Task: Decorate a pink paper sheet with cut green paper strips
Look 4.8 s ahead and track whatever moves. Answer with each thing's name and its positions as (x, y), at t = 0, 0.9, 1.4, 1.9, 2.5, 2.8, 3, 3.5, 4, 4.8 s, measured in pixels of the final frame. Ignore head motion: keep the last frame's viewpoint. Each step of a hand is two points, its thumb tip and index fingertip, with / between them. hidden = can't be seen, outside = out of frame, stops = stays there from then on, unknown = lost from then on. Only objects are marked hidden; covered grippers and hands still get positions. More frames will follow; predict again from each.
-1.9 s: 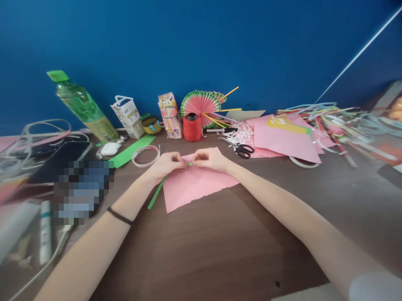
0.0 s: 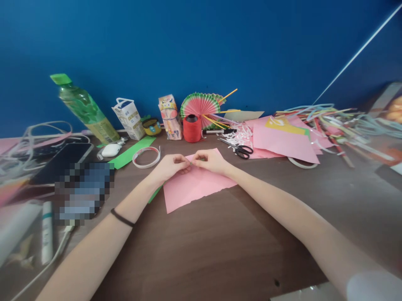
thin green paper strip: (156, 193) (156, 193) (178, 174) (156, 191) (182, 170) stops
roll of white double-sided tape: (146, 157) (146, 157) (146, 157) (146, 157) (134, 154) (136, 153) (145, 147) (182, 151) (188, 155) (185, 154)
left hand: (192, 165)/(189, 166) (190, 165)/(188, 166) (191, 163)/(189, 167) (188, 162)/(187, 165) (160, 152)/(161, 148) (154, 157)/(151, 150) (151, 151)/(149, 143) (178, 152)/(184, 147) (182, 160)/(191, 159) (178, 157)/(186, 159)
right hand: (192, 163)/(194, 164) (198, 159)/(191, 158) (193, 162)/(194, 163) (197, 156)/(199, 159) (210, 152)/(209, 155) (211, 151)/(210, 153) (213, 149)/(210, 151) (200, 149)/(193, 143) (196, 148)/(199, 149) (200, 139)/(205, 142)

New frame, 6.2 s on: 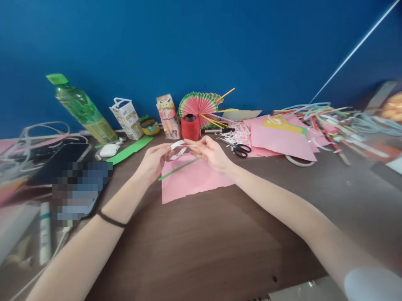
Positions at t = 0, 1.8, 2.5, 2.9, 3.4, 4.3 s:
roll of white double-sided tape: (177, 150) (181, 154) (155, 152) (151, 155) stops
left hand: (172, 148)/(179, 148) (174, 149)/(180, 150) (162, 152)/(163, 160) (181, 159)/(180, 164) (181, 164)/(178, 166) (182, 166)/(178, 169)
right hand: (194, 142)/(203, 147) (199, 140)/(204, 144) (198, 152)/(199, 152) (196, 154)/(199, 154) (195, 154)/(198, 155) (201, 152)/(204, 153)

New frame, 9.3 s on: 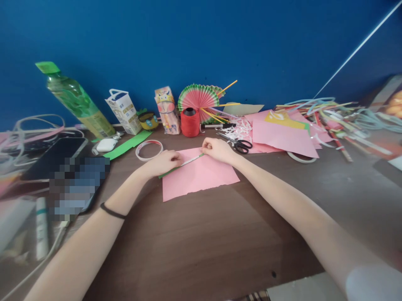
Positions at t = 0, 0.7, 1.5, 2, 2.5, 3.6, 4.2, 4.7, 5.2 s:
piece of white tape: (192, 160) (191, 160) (190, 161) (191, 160) (190, 161) (191, 160) (187, 164) stops
left hand: (183, 163)/(180, 167) (183, 162)/(179, 167) (183, 163)/(179, 168) (183, 163)/(178, 168) (184, 164)/(177, 169) (182, 164)/(179, 169) (183, 164)/(180, 168) (182, 165)/(180, 168) (175, 170)/(169, 174)
right hand: (201, 151)/(204, 151) (197, 153)/(200, 154) (197, 155)/(200, 153) (198, 151)/(200, 153) (196, 156)/(200, 154) (197, 150)/(200, 152) (189, 160)/(193, 159) stops

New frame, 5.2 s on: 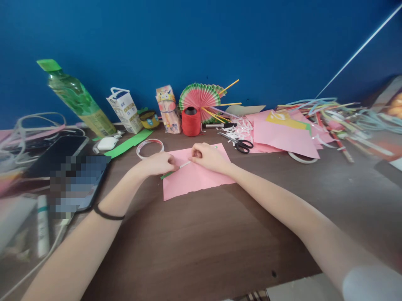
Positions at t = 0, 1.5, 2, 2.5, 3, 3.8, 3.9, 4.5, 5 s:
thin green paper strip: (182, 166) (195, 154) (204, 153) stops
roll of white double-sided tape: (150, 149) (184, 147) (179, 145) (184, 149) (183, 151) (182, 150) (182, 149) (183, 152) (183, 153)
black-handled scissors: (239, 144) (239, 144) (239, 144) (239, 144) (239, 144) (242, 138) (239, 139) (221, 148) (216, 149)
left hand: (175, 169)/(170, 173) (183, 154)/(186, 146) (180, 153)/(183, 143) (185, 155)/(186, 150) (184, 154)/(186, 151) (182, 153)/(184, 149) (182, 153)/(184, 149) (184, 153)/(186, 151) (186, 154)/(188, 152)
right hand: (191, 159)/(195, 157) (198, 150)/(190, 146) (193, 160)/(179, 151) (195, 147)/(197, 147) (222, 137)/(222, 132) (254, 143)/(245, 135) unknown

